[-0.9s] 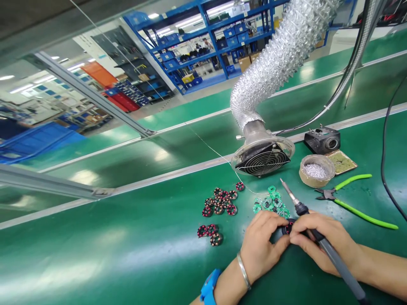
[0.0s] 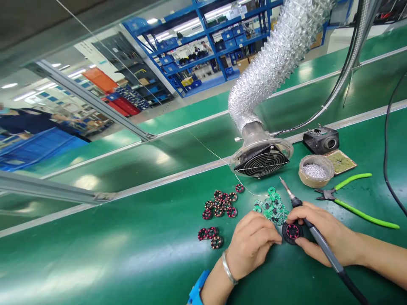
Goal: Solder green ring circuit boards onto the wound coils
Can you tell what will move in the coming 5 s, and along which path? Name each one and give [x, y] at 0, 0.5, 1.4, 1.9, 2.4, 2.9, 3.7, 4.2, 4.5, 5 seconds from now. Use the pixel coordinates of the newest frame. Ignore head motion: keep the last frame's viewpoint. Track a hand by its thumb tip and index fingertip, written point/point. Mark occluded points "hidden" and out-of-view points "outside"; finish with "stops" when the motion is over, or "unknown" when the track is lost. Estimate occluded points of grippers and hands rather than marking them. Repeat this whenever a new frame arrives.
soldering iron: [312, 228] [311, 223] [323, 221] [317, 236] [311, 236] [306, 240] [313, 239] [319, 242] [349, 235] [366, 205]
green ring circuit board: hidden hidden [288, 219] [285, 219] [291, 236] [282, 231] [289, 233] [291, 231] stops
left hand: [277, 235]/[283, 243] [280, 240]/[281, 234] [283, 220]/[287, 227] [283, 222]/[292, 231] [280, 252]/[292, 255] [281, 233]/[285, 237] [286, 232]/[289, 235] [280, 232]/[285, 237] stops
right hand: [304, 236]/[291, 224] [301, 217]/[291, 214] [297, 221]/[296, 210] [301, 227]/[286, 223] [301, 239]/[287, 231] [299, 236]/[276, 227] [299, 231]/[282, 225] [308, 237]/[288, 230] [333, 229]/[319, 215] [352, 206]/[346, 183]

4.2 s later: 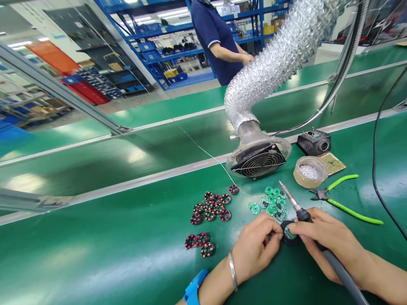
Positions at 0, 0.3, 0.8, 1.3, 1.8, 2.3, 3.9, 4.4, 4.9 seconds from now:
soldering iron: [320, 241] [349, 233] [355, 204] [342, 244] [341, 247] [364, 225] hidden hidden [333, 247]
green-handled cutters: [339, 197] [339, 197] [335, 196] [319, 234] [317, 236] [342, 209] [345, 194] stops
right hand: [308, 237]/[289, 231] [331, 228]/[320, 215] [342, 205]/[338, 184] [324, 244]/[318, 228] [321, 244]/[316, 230] [338, 218]/[342, 204] unknown

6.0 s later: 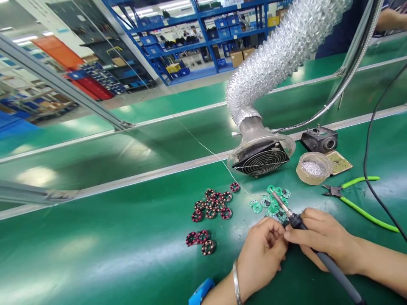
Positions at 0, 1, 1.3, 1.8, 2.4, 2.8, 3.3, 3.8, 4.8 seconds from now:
soldering iron: [313, 247] [340, 251] [339, 251] [343, 243] [316, 236] [316, 239] [316, 248] [338, 235] [341, 240]
left hand: [284, 237]/[283, 242] [284, 239]/[283, 243] [283, 239]/[283, 244] [284, 240]/[283, 244] [297, 246]/[292, 235] [287, 239]/[288, 246] [282, 239]/[284, 246] [279, 243]/[285, 248] [279, 243]/[286, 248]
right hand: [300, 243]/[284, 237] [329, 251]/[309, 242] [327, 253]/[309, 240] [340, 250]/[323, 235] [301, 232]/[290, 227] [301, 235]/[288, 228] [303, 241]/[288, 242] [325, 239]/[303, 219] [335, 239]/[325, 250]

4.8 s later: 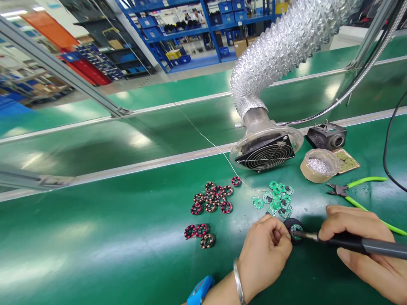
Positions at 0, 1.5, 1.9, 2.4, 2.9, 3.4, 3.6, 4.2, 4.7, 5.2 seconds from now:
soldering iron: [351, 242] [373, 232] [375, 228] [363, 252] [357, 250] [356, 249] [355, 249] [358, 249] [356, 249] [354, 248]
solder wire: [221, 152] [222, 156] [221, 158] [213, 183] [211, 183] [212, 182] [213, 182] [212, 163] stops
left hand: [280, 240]/[287, 246] [247, 193]/[252, 192] [248, 190]/[253, 189] [270, 243]/[278, 244] [273, 241]/[279, 240] [275, 242]/[280, 239] [274, 241]/[279, 238] [283, 239]/[288, 246] stops
right hand: [343, 241]/[333, 253] [360, 235]/[352, 220] [361, 230]/[352, 216] [347, 255]/[334, 249] [343, 251]/[329, 251] [343, 251]/[330, 252] [341, 251]/[329, 252] [344, 250]/[331, 249] [342, 249]/[331, 252] [340, 246]/[328, 252]

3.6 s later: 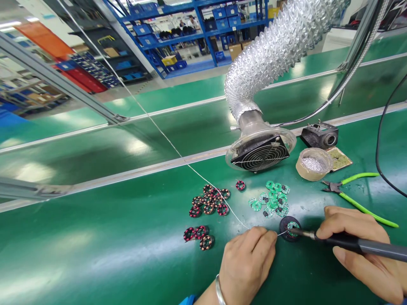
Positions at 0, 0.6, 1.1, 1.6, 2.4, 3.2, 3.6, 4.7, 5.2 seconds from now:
soldering iron: [347, 241] [349, 242] [347, 241] [345, 241] [367, 202] [325, 236] [327, 236] [323, 238] hidden
red wound coil: [292, 230] [293, 230] [293, 230] [293, 229] [294, 229] [298, 229] [297, 230] [292, 231] [294, 268]
green ring circuit board: [293, 229] [293, 229] [293, 229] [294, 228] [294, 228] [300, 228] [297, 229] [292, 229] [294, 266]
solder wire: [210, 185] [209, 165] stops
left hand: [271, 239]/[276, 236] [280, 237]/[285, 244] [281, 234]/[286, 244] [280, 236]/[286, 243] [279, 235]/[285, 242] [287, 234]/[290, 230] [288, 235]/[290, 236] [294, 241]/[296, 246] [283, 286]/[277, 262]
right hand: [334, 245]/[322, 246] [336, 243]/[324, 243] [334, 242]/[324, 246] [333, 240]/[321, 246] [353, 203]/[348, 187] [307, 233]/[297, 225] [305, 235]/[299, 226] [310, 236]/[296, 225] unknown

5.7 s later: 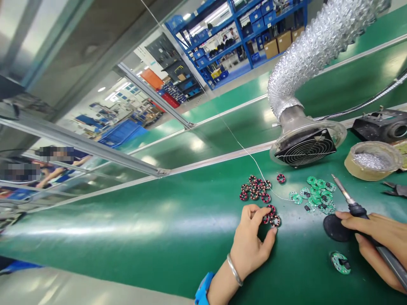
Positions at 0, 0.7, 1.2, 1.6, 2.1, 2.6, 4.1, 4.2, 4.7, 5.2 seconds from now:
soldering iron: hidden [367, 234] [374, 232] [375, 233] [370, 241] [388, 233] [364, 226] [365, 226] [355, 210] [374, 242]
red wound coil: [275, 221] [310, 233] [335, 226] [335, 225] [333, 228] hidden [336, 227] [336, 226] [338, 227] hidden
green ring circuit board: hidden hidden hidden hidden hidden hidden hidden hidden [328, 204] [327, 216]
left hand: [269, 230]/[271, 211] [310, 239]/[314, 226] [333, 238]/[338, 225] [331, 229]/[330, 234] [329, 236]/[335, 227] [334, 242]/[340, 229] [340, 233]/[341, 226] [340, 234]/[341, 226] [327, 230]/[330, 240] [331, 225]/[332, 231]

